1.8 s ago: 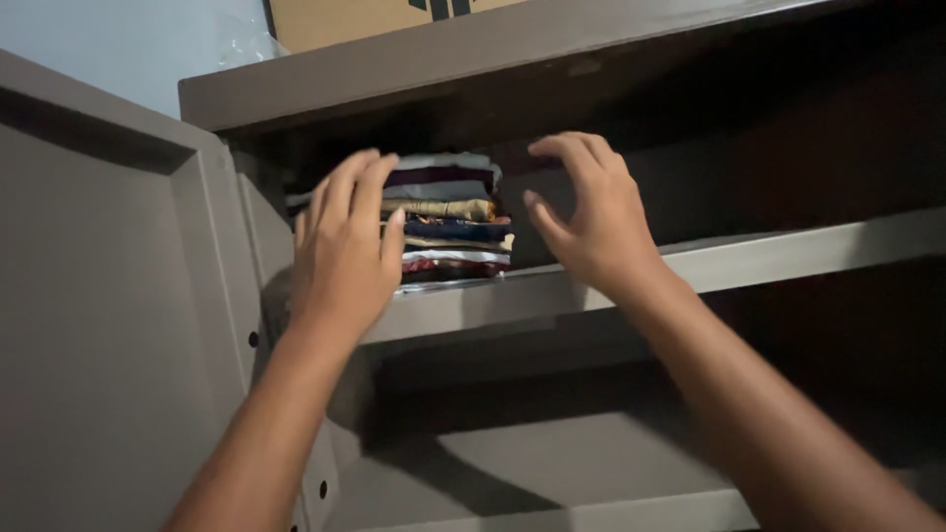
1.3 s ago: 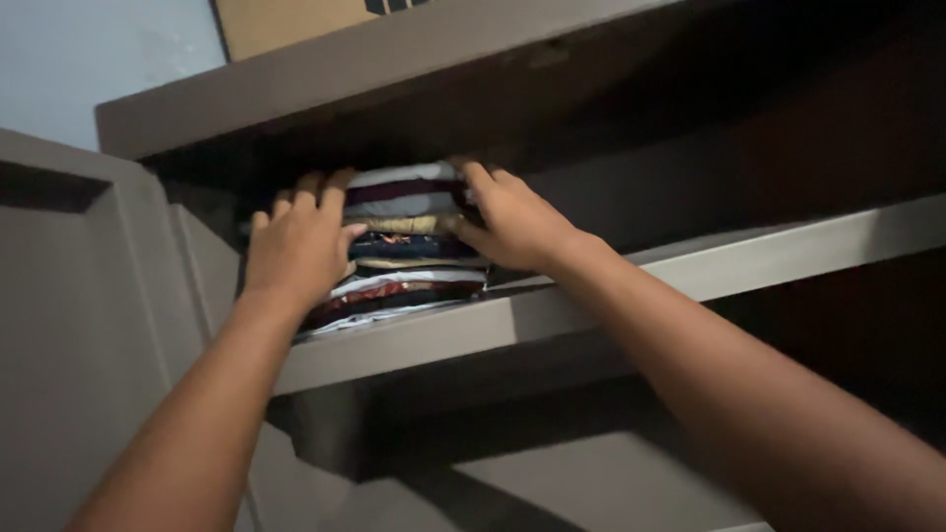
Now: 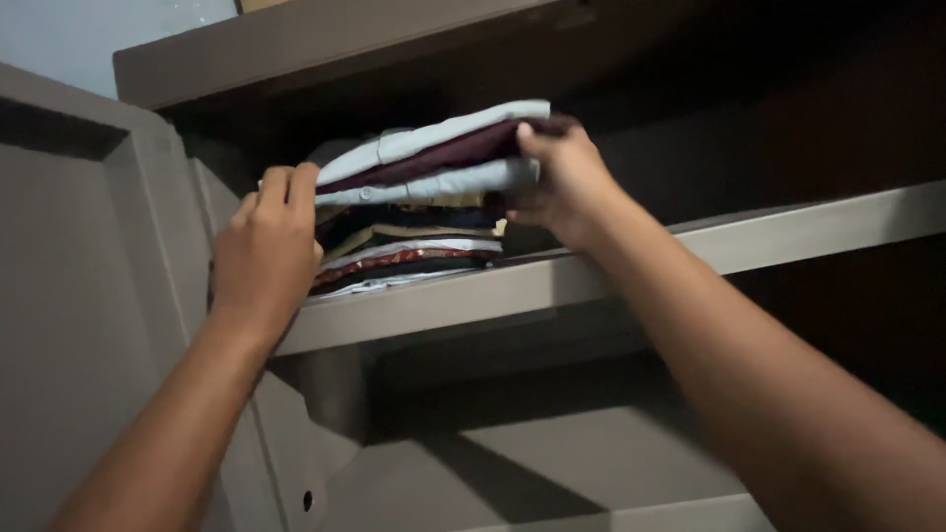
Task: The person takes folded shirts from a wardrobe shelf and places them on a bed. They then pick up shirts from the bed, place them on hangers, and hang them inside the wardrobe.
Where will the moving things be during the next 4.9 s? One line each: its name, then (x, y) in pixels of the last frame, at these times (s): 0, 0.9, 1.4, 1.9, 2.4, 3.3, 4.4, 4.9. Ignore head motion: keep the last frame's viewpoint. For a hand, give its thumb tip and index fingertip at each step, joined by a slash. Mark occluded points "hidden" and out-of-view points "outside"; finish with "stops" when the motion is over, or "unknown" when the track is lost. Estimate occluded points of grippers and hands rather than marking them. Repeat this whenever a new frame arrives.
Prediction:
folded shirt stack with light gray shirt on top: (429, 155) (402, 198) (494, 302) outside hidden hidden hidden outside
left hand: (297, 223)/(309, 172) (223, 174)/(296, 195) (341, 246)/(380, 250) (563, 484)/(540, 400) unknown
right hand: (521, 118)/(536, 120) (529, 130)/(496, 160) (608, 209)/(580, 226) outside unknown

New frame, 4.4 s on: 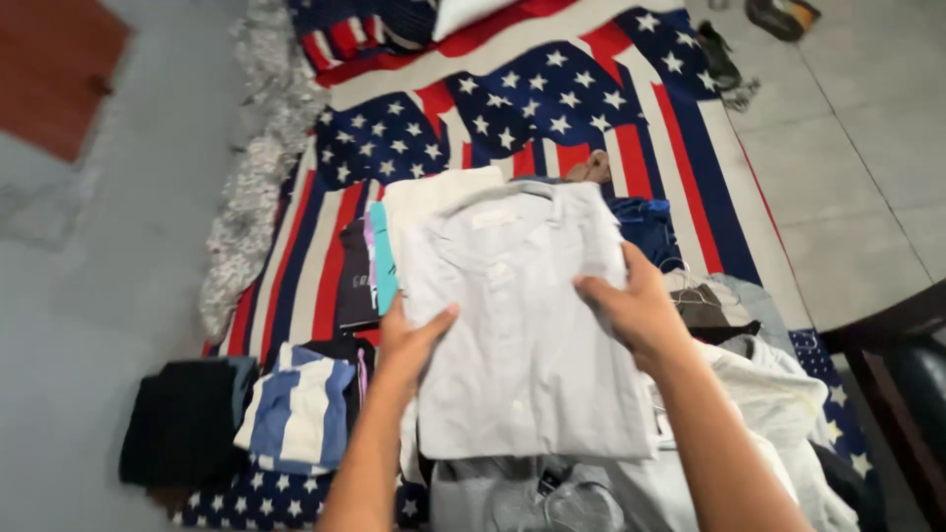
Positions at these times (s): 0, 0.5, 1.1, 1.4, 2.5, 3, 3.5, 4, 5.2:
folded shirt stack with light gray shirt on top: (525, 325) (397, 247) (383, 254) (388, 257) (324, 238) (324, 238) (324, 238) (324, 238) hidden
left hand: (456, 310)/(421, 283) (353, 228)/(325, 209) (342, 237)/(318, 214) (353, 243)/(336, 224) (376, 176)/(353, 139) outside outside outside unknown
right hand: (577, 282)/(593, 248) (427, 195)/(444, 175) (407, 228)/(427, 213) (404, 217)/(417, 206) (610, 140)/(594, 127) outside outside outside unknown

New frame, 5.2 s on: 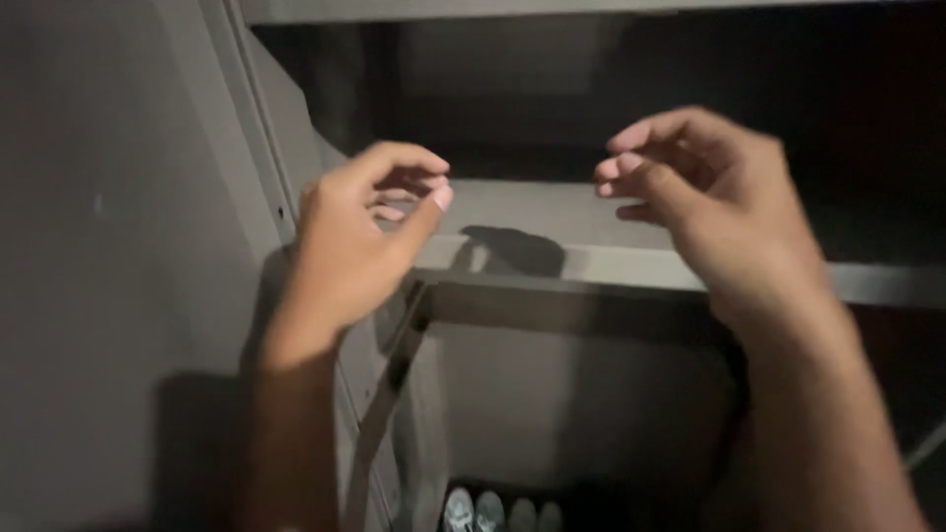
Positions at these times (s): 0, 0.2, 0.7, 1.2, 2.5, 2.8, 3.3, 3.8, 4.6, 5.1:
folded shirt stack with orange and navy batik shirt on top: hidden hidden outside outside outside outside outside outside (469, 9) (488, 71)
left hand: (444, 192)/(440, 168) (439, 148)/(433, 117) (409, 2)/outside outside outside outside outside outside (274, 122)/(322, 71) (377, 73)/(373, 94)
right hand: (630, 161)/(617, 148) (629, 95)/(615, 85) outside outside outside outside outside outside (592, 90)/(635, 21) (635, 131)/(640, 97)

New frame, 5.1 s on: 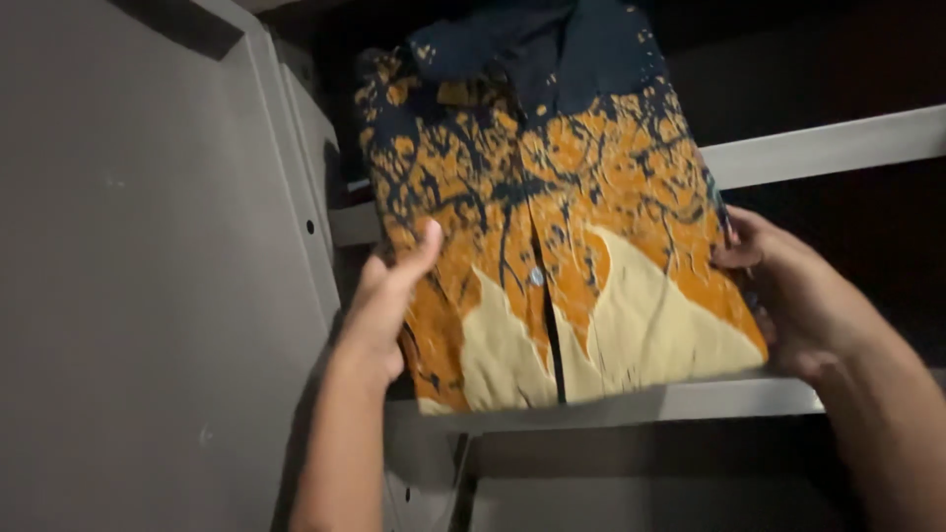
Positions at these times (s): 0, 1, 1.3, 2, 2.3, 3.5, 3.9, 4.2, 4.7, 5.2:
folded shirt stack with orange and navy batik shirt on top: (547, 214) (741, 531) outside hidden hidden hidden hidden hidden hidden outside
left hand: (435, 228)/(425, 242) (603, 507)/(587, 426) outside unknown
right hand: (716, 260)/(707, 221) outside outside unknown

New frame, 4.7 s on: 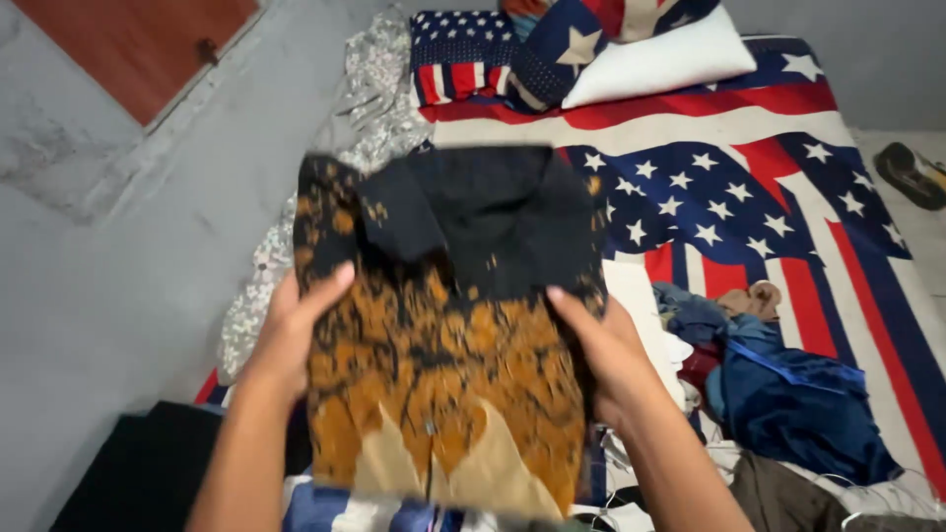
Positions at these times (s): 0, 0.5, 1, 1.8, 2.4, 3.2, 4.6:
folded shirt stack with orange and navy batik shirt on top: (448, 332) (416, 309) (416, 309) (416, 309) (416, 309) (416, 309) hidden
left hand: (344, 272)/(345, 253) (393, 324)/(385, 310) (451, 303)/(455, 289) unknown
right hand: (554, 292)/(548, 286) (537, 278)/(545, 276) (685, 322)/(663, 315) unknown

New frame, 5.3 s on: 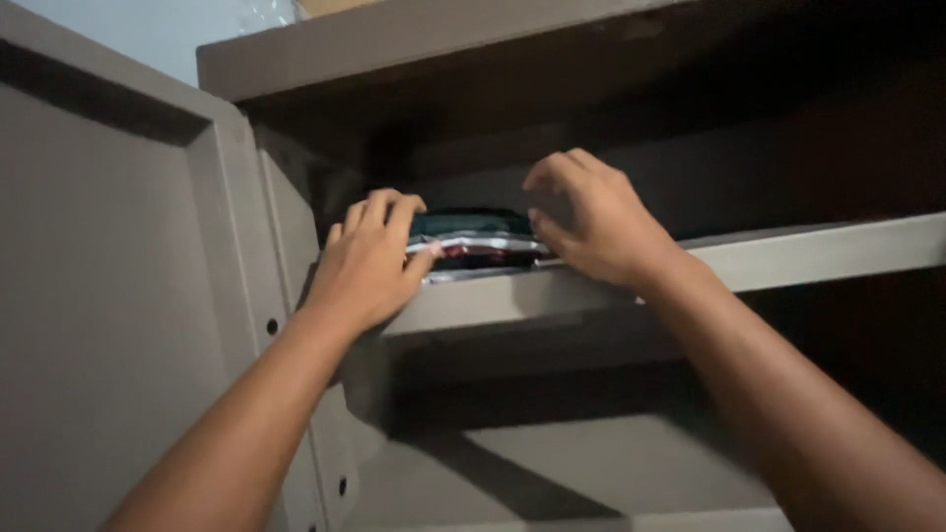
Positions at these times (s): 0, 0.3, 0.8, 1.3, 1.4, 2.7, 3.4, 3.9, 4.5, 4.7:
folded shirt stack with dark green shirt on top: (466, 244) (461, 233) (459, 239) (457, 239) (458, 238) (513, 265) (541, 277) (538, 306) (553, 409) (587, 463)
left hand: (431, 251)/(417, 211) (449, 274)/(419, 207) (439, 271)/(431, 204) (438, 276)/(434, 212) (440, 274)/(435, 211) (487, 310)/(512, 249) (476, 328)/(529, 317) (370, 288)/(419, 308) (454, 398)/(453, 385) (487, 448)/(482, 418)
right hand: (535, 216)/(532, 185) (508, 264)/(505, 185) (499, 263)/(499, 215) (505, 260)/(502, 222) (508, 256)/(499, 209) (604, 312)/(590, 245) (637, 224)/(647, 263) (621, 281)/(654, 305) (647, 389)/(682, 392) (677, 463)/(714, 445)

